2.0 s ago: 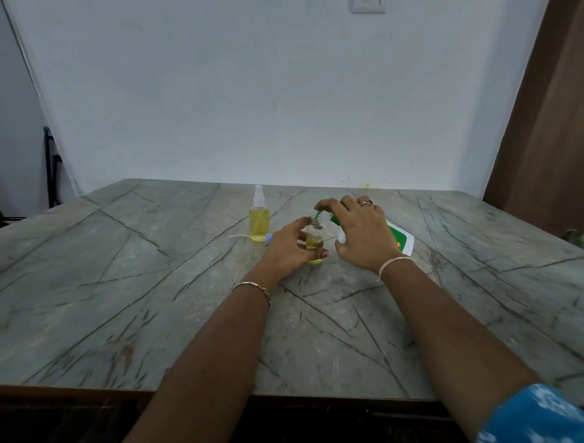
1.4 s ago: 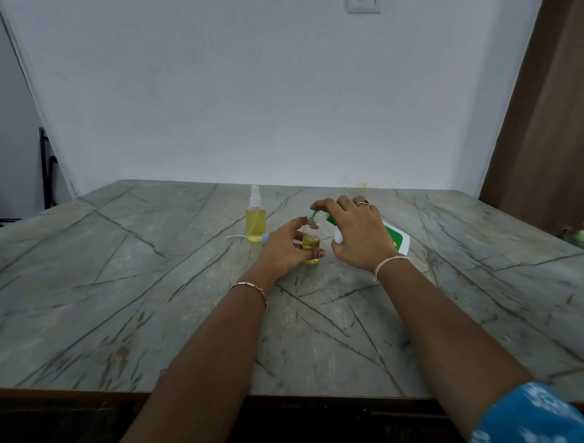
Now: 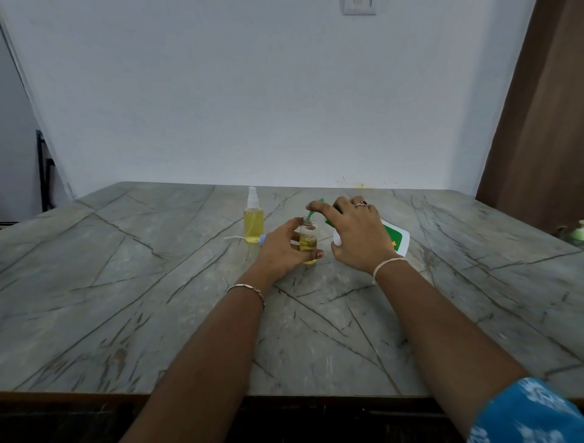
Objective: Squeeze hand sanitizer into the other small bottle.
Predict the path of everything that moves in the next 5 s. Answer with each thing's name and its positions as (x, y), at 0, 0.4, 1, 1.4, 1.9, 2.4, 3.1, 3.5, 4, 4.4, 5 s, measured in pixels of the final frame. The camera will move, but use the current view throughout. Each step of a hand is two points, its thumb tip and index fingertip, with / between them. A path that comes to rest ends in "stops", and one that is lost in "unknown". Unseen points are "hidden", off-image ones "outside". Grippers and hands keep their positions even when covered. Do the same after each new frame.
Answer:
right hand: (333, 242)/(315, 204) (332, 240)/(314, 205) (332, 240)/(315, 204) (335, 242)/(317, 203) (334, 241)/(312, 197) (331, 242)/(311, 198) (331, 242)/(312, 197) (331, 242)/(314, 204) (328, 243)/(316, 205) (321, 245)/(311, 200) (329, 239)/(313, 207)

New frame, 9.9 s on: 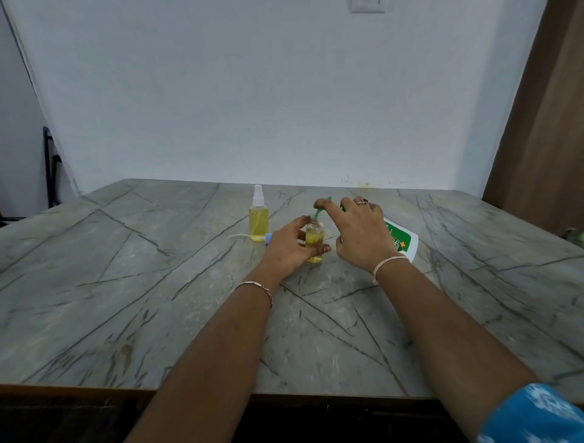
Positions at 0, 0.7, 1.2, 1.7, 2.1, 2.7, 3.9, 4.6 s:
white sanitizer bottle with green pump: (379, 230) (371, 247) (376, 238) (379, 234) stops

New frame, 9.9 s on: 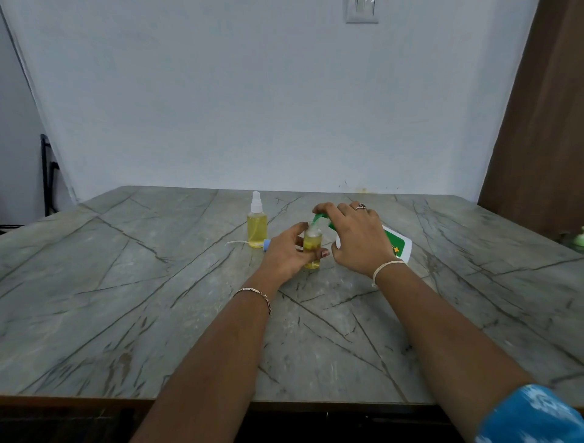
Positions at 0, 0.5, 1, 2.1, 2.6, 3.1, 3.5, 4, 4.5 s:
right hand: (333, 244)/(320, 209) (335, 244)/(320, 208) (336, 245)/(321, 208) (335, 243)/(321, 207) (335, 245)/(320, 208) (334, 244)/(320, 206) (334, 243)/(318, 206) (332, 243)/(318, 207) (339, 234)/(332, 179)

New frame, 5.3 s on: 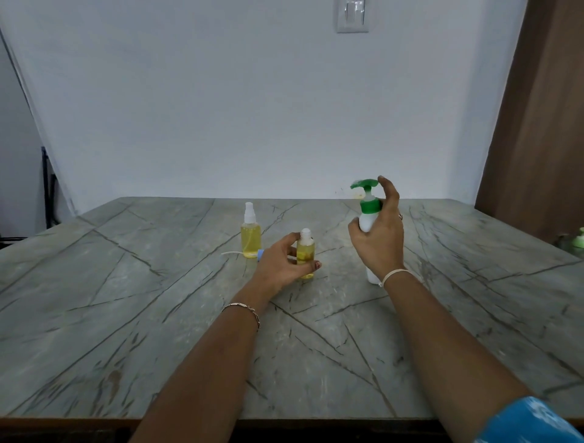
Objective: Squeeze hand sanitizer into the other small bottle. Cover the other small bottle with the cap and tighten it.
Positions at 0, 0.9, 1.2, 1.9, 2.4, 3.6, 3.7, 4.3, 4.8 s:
white sanitizer bottle with green pump: (374, 236) (385, 236) stops
small open bottle of yellow liquid: (306, 257) (305, 257) (306, 257) (280, 259) (234, 262) (256, 259) (262, 254) (278, 254) (280, 254)
blue spray cap with tube: (260, 255) (260, 255) (260, 255) (260, 255) (260, 255) (299, 214) (306, 209) (323, 197) (299, 198)
left hand: (321, 263)/(306, 235) (320, 265)/(305, 234) (320, 263)/(306, 233) (294, 268)/(281, 240) (249, 271)/(237, 252) (272, 267)/(262, 251) (278, 264)/(267, 247) (295, 260)/(282, 246) (291, 260)/(281, 244)
right hand: (355, 220)/(381, 179) (368, 214)/(404, 187) (371, 210)/(408, 187) (314, 218)/(310, 218) (269, 262)/(277, 242) (289, 221)/(295, 213) (297, 214)/(302, 209) (319, 195)/(317, 190) (295, 202)/(296, 186)

